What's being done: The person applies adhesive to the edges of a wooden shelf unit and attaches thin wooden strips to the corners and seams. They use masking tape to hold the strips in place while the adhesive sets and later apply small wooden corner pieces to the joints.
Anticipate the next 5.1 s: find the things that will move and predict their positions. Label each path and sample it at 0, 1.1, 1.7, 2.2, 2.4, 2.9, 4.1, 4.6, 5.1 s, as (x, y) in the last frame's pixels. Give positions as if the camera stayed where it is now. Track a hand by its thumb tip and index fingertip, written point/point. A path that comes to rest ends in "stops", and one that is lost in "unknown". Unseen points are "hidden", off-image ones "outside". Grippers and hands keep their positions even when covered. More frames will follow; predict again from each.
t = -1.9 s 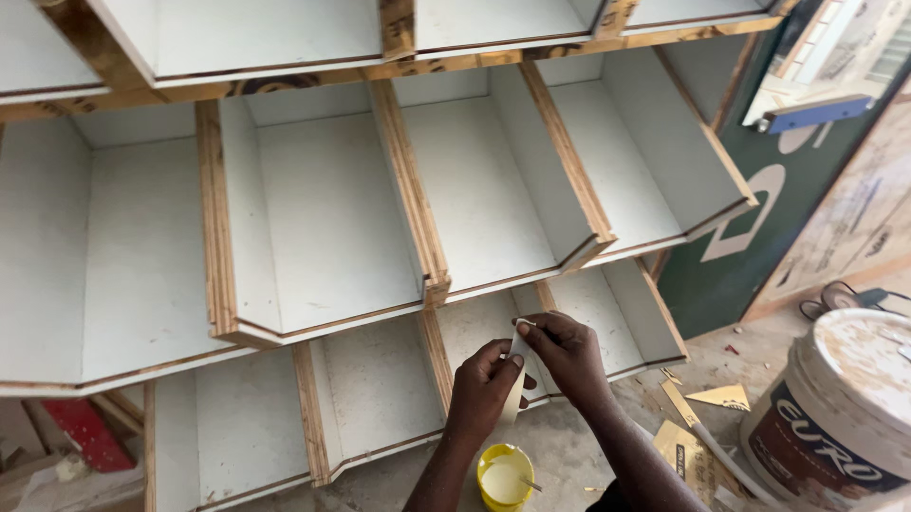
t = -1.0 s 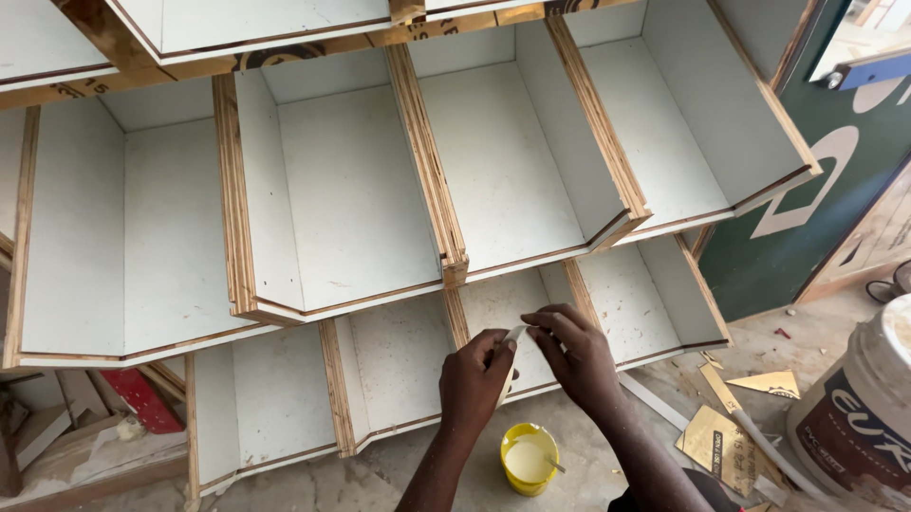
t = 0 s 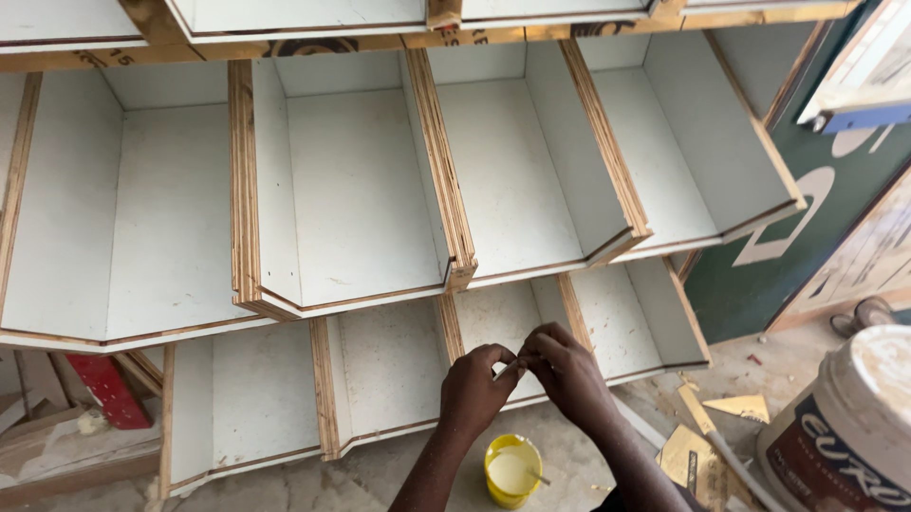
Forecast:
roll of masking tape: (505, 374) (513, 390) (517, 384) (513, 357) (521, 348) (523, 313) (541, 243) (537, 233) (517, 218)
left hand: (523, 367)/(511, 367) (517, 359)/(515, 351) (521, 355)/(518, 343) (520, 330)/(516, 320) (524, 325)/(520, 311) (494, 321)/(479, 300) (448, 264)/(442, 262) (443, 254)/(440, 253) (448, 244)/(446, 244)
right hand: (525, 360)/(528, 354) (680, 363)/(673, 362) (734, 441)/(742, 438) (779, 399)/(773, 381) (603, 340)/(595, 324) (509, 350)/(507, 310) (507, 260)/(511, 246) (503, 250)/(506, 236) (493, 238)/(490, 222)

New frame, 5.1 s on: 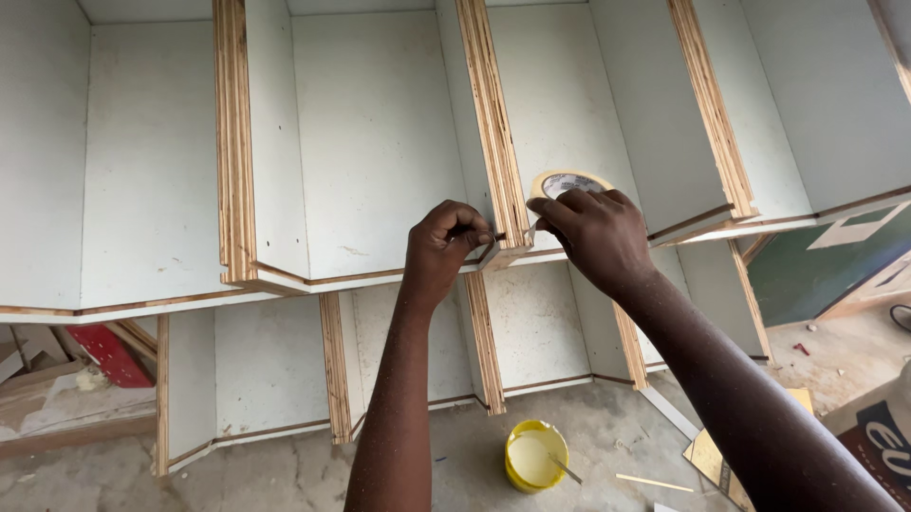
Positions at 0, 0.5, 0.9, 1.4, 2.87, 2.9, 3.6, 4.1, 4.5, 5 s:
roll of masking tape: (572, 201) (534, 195) (535, 208) (541, 203) (567, 231) (567, 230) (541, 297) (572, 287) (587, 256) (590, 249)
left hand: (483, 228)/(482, 229) (496, 237)/(480, 213) (486, 209)/(485, 217) (526, 225)/(493, 208) (518, 263)/(483, 226) (519, 262)/(484, 225) (524, 302)/(515, 286) (475, 274)/(468, 275) (475, 273)/(466, 270) (469, 272)/(462, 267)
right hand: (539, 224)/(537, 203) (531, 216)/(527, 197) (531, 219)/(530, 202) (533, 212)/(533, 207) (519, 255)/(568, 201) (520, 254)/(567, 199) (530, 328)/(525, 278) (542, 317)/(541, 268) (553, 282)/(546, 252) (551, 268)/(546, 249)

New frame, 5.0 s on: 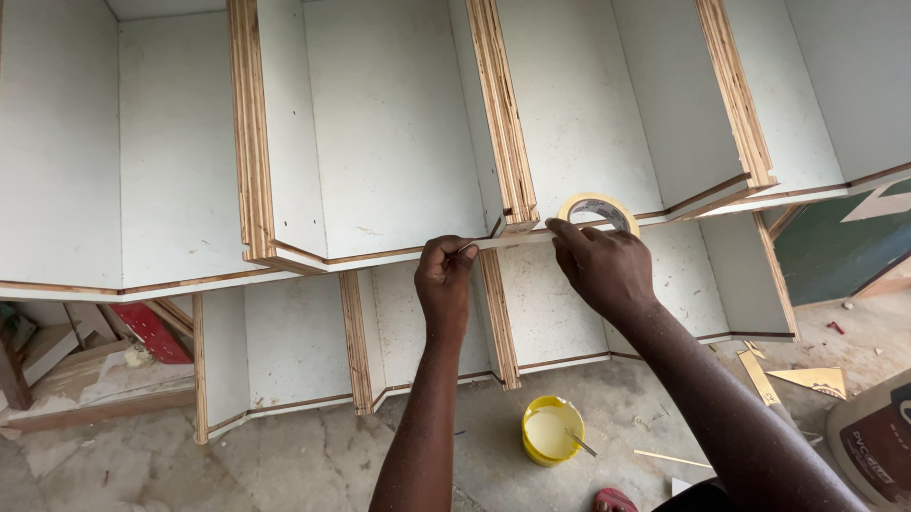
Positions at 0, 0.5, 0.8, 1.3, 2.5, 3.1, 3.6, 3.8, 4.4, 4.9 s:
roll of masking tape: (596, 223) (602, 224) (604, 226) (589, 198) (534, 175) (533, 180) (589, 142) (571, 177) (562, 267) (549, 314)
left hand: (475, 248)/(468, 244) (478, 249)/(471, 245) (477, 247)/(472, 244) (484, 221)/(486, 221) (517, 218)/(478, 208) (513, 203)/(480, 210) (505, 202)/(468, 202) (515, 239)/(462, 215) (511, 297)/(498, 272) (519, 316)/(511, 302)
right hand: (557, 243)/(551, 224) (560, 239)/(564, 234) (554, 241)/(563, 235) (544, 223)/(553, 216) (520, 193)/(524, 184) (513, 194)/(516, 187) (569, 156)/(592, 122) (549, 188)/(571, 150) (536, 296)/(547, 247) (515, 364)/(502, 293)

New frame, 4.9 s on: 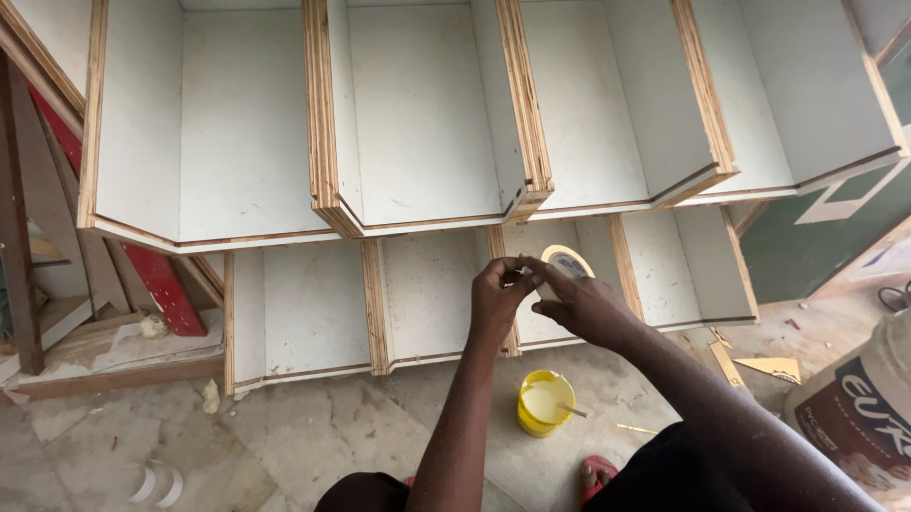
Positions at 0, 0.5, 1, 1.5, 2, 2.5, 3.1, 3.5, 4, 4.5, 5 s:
roll of masking tape: (565, 272) (567, 274) (570, 275) (581, 248) (595, 222) (589, 218) (589, 217) (587, 215) (586, 206) (578, 171) (571, 153)
left hand: (537, 276)/(530, 265) (524, 273)/(521, 270) (526, 279)/(524, 275) (502, 254)/(499, 253) (496, 231)/(495, 229) (490, 224)/(491, 221) (488, 225)/(491, 221) (488, 222)/(489, 218) (489, 206)/(493, 206) (500, 198)/(500, 198) (502, 197)/(499, 190)
right hand: (536, 313)/(528, 251) (536, 305)/(536, 246) (539, 312)/(538, 255) (540, 274)/(540, 234) (548, 230)/(558, 226) (545, 225)/(556, 224) (545, 224)/(556, 220) (543, 222)/(553, 217) (541, 219)/(554, 220) (565, 190)/(566, 188) (554, 175)/(554, 167)

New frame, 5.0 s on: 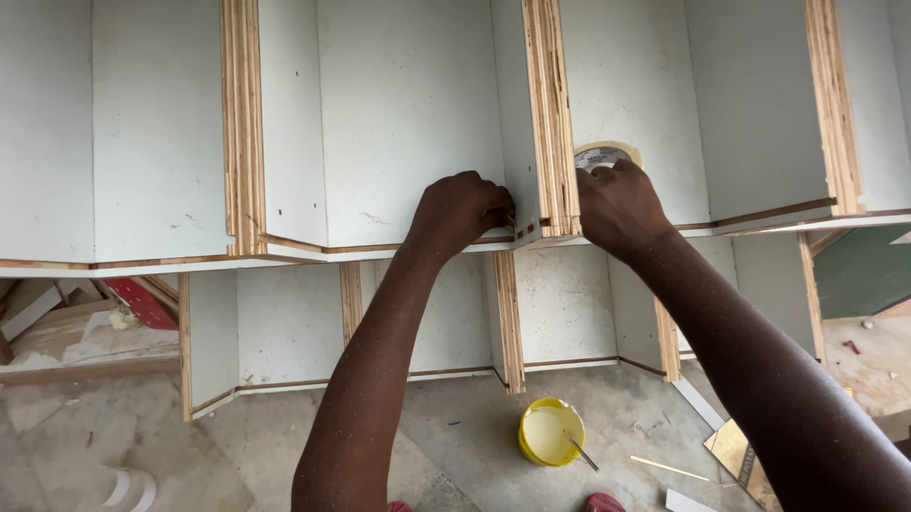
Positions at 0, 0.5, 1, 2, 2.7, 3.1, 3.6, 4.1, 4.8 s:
roll of masking tape: (606, 164) (603, 166) (600, 170) (582, 186) (587, 186) (633, 158) (568, 236) (622, 261) (627, 297)
left hand: (509, 218)/(507, 208) (508, 213)/(496, 187) (507, 204)/(483, 191) (537, 228)/(507, 217) (533, 225)/(503, 217) (533, 220)/(502, 216) (512, 269)/(489, 220) (522, 258)/(496, 202) (524, 263)/(492, 207)
right hand: (580, 191)/(581, 179) (575, 191)/(580, 185) (574, 197)/(578, 193) (546, 227)/(548, 218) (542, 214)/(546, 200) (600, 187)/(607, 170) (545, 259)/(563, 208) (593, 276)/(625, 228) (600, 313)/(628, 269)

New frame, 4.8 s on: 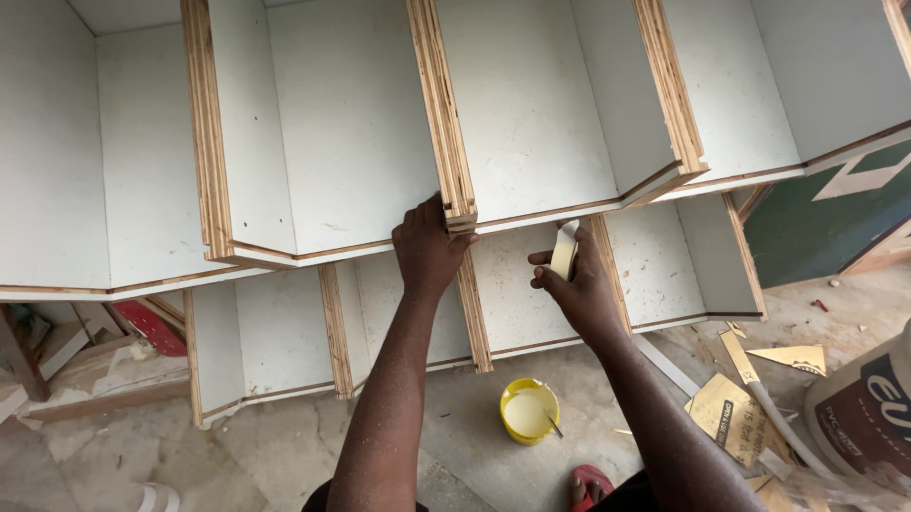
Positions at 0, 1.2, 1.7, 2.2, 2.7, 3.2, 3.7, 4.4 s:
roll of masking tape: (565, 252) (567, 271) (548, 246) (579, 258) (631, 234) (659, 263) (674, 225) (705, 183)
left hand: (479, 237)/(444, 192) (550, 265)/(540, 243) (512, 238)/(510, 222) (521, 253)/(528, 246) (578, 230)/(571, 227) (598, 264)/(590, 261) (604, 232)/(597, 232) (588, 209)/(582, 213)
right hand: (543, 268)/(563, 228) (564, 264)/(571, 228) (515, 262)/(538, 212) (561, 273)/(568, 233) (594, 269)/(611, 220) (620, 302)/(634, 255) (628, 267)/(632, 216) (665, 209)/(655, 186)

